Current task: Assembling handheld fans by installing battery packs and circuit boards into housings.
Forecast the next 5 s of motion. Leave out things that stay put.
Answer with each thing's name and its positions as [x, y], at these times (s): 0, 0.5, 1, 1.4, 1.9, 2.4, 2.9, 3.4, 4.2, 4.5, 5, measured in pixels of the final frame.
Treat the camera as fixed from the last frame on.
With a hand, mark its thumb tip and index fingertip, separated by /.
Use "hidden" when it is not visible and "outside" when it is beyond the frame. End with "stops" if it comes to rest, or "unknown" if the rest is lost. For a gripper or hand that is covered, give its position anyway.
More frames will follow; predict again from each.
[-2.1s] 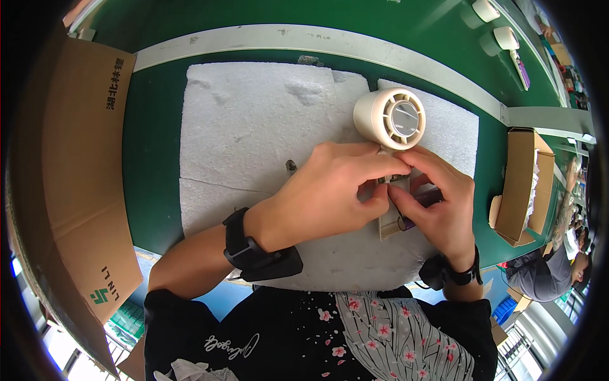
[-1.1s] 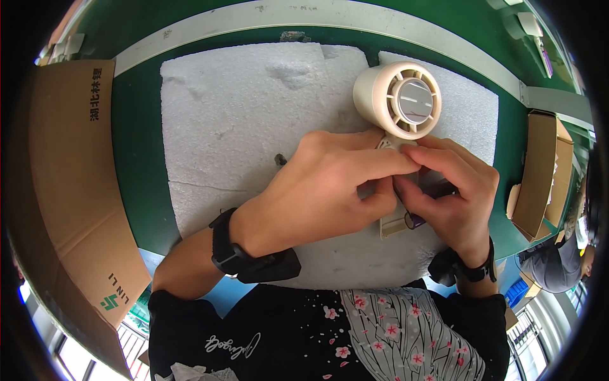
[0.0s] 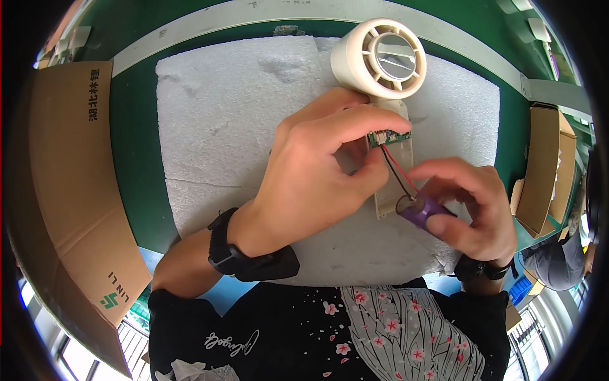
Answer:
purple battery pack: [427, 213] [440, 217] [421, 228] [455, 217] [449, 217] [394, 203] [391, 185] [391, 184] [391, 182] [390, 180] [391, 176]
left hand: [364, 153]/[400, 129] [360, 146]/[395, 117] [362, 146]/[397, 119] [362, 146]/[395, 119] [365, 148]/[394, 120] [359, 146]/[391, 122] [361, 143]/[392, 122] [367, 145]/[394, 122] [373, 145]/[400, 123] [373, 145]/[397, 122] [380, 156]/[405, 122]
right hand: [428, 238]/[416, 177] [446, 282]/[421, 157] [426, 280]/[413, 189] [439, 295]/[450, 146] [461, 296]/[457, 144] [398, 236]/[401, 177] [396, 225]/[395, 166] [400, 223]/[397, 170] [410, 220]/[412, 180] [412, 213]/[413, 184] [405, 210]/[427, 185]

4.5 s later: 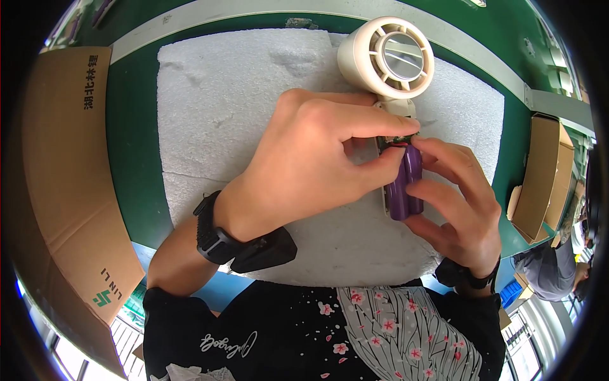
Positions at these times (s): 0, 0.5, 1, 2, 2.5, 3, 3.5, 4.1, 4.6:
white handheld fan housing: [395, 101] [399, 100] [402, 100] [416, 126] [416, 136] hidden hidden hidden hidden
purple battery pack: [402, 183] [406, 179] [405, 177] [410, 208] [407, 211] outside stops
left hand: [383, 146]/[410, 125] [390, 158]/[418, 126] [393, 175]/[418, 127] [392, 189]/[420, 151] [383, 183]/[411, 143] [373, 132]/[386, 94] [349, 91]/[360, 63] [241, 299]/[233, 224] unknown
right hand: [415, 216]/[421, 187] [408, 212]/[435, 189] [408, 208]/[423, 170] [400, 181]/[414, 170] [390, 223]/[403, 170] outside unknown

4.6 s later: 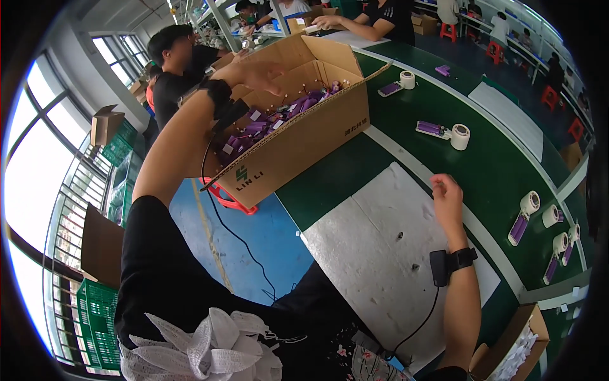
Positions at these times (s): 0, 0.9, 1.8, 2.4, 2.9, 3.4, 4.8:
large cardboard box of batteries: [285, 129] [285, 129] [297, 127] [296, 128] [309, 141] [300, 154] [290, 123]
left hand: [279, 93]/[284, 73] [237, 85]/[226, 82] [261, 87]/[242, 88] [256, 93]/[252, 94] [292, 86]/[286, 87] [297, 114]/[279, 102] [261, 123]/[256, 110]
right hand: [438, 184]/[435, 179] [390, 189]/[389, 180] [325, 153]/[280, 164] [336, 151]/[298, 154] [361, 147]/[341, 134] [391, 146]/[376, 132] [321, 143]/[317, 141]

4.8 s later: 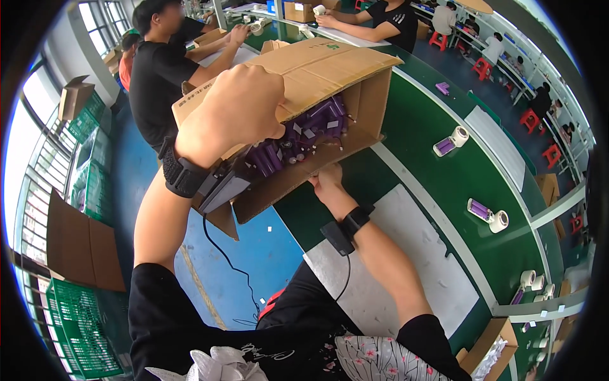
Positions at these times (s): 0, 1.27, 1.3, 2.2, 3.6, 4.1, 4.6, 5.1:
large cardboard box of batteries: [295, 124] [284, 136] [283, 136] [282, 137] [313, 126] stops
purple battery pack with white label: hidden hidden hidden [348, 156] [449, 230] [447, 232] stops
left hand: [271, 123]/[268, 103] [250, 206]/[224, 193] [251, 207]/[225, 194] [268, 218]/[254, 210] [453, 226]/[450, 232] [451, 237]/[451, 237] [458, 232]/[452, 238] [459, 224]/[458, 238]
right hand: [323, 153]/[318, 150] [257, 173]/[256, 165] [250, 177]/[248, 168] [341, 155]/[348, 138] [456, 241]/[429, 238] [430, 243]/[427, 239] [430, 247]/[426, 245] [429, 247]/[429, 244]

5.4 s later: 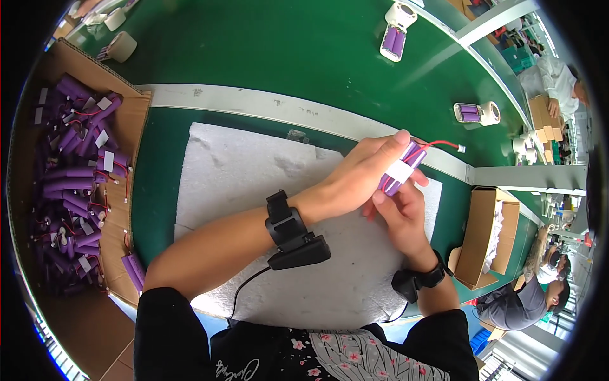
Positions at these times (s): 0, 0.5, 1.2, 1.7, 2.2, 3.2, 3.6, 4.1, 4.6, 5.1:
purple battery pack with white label: [402, 168] [395, 158] [399, 166] [401, 152] [402, 156] [405, 163] stops
left hand: [402, 132]/[418, 157] [396, 125]/[412, 134] [405, 146]/[403, 132] [387, 145]/[402, 132] [387, 150]/[404, 141] [391, 159]/[408, 151] [388, 162]/[407, 152] [389, 162]/[407, 153] stops
right hand: [376, 192]/[368, 183] [379, 188]/[368, 173] [422, 169]/[416, 149] [421, 168]/[423, 144] [415, 168]/[422, 146] [414, 171]/[418, 151] [413, 172]/[416, 153] stops

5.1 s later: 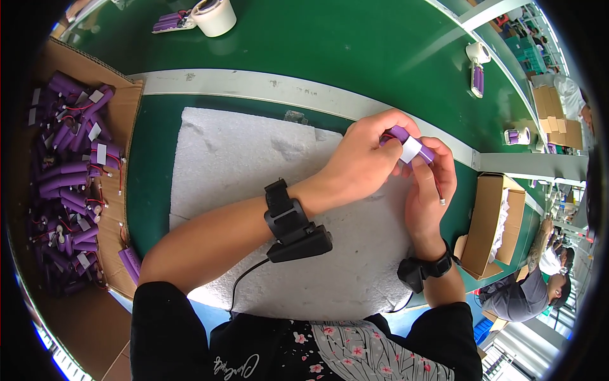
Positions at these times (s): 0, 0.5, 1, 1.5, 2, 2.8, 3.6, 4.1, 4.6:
purple battery pack with white label: [409, 147] [410, 148] [409, 142] [405, 138] [409, 145] [403, 156] [418, 155] stops
left hand: [395, 145]/[415, 140] [395, 146]/[417, 141] [407, 142]/[418, 132] [405, 138]/[406, 122] [404, 148]/[417, 132] [393, 160]/[417, 147] [413, 159]/[427, 149] [410, 160]/[426, 150] [407, 157]/[424, 149]
right hand: [418, 158]/[421, 138] [416, 162]/[421, 140] [421, 158]/[427, 129] [410, 162]/[428, 129] [405, 166]/[424, 143] [397, 176]/[404, 156] [413, 166]/[425, 146] [413, 165]/[425, 145] [410, 168]/[421, 149]

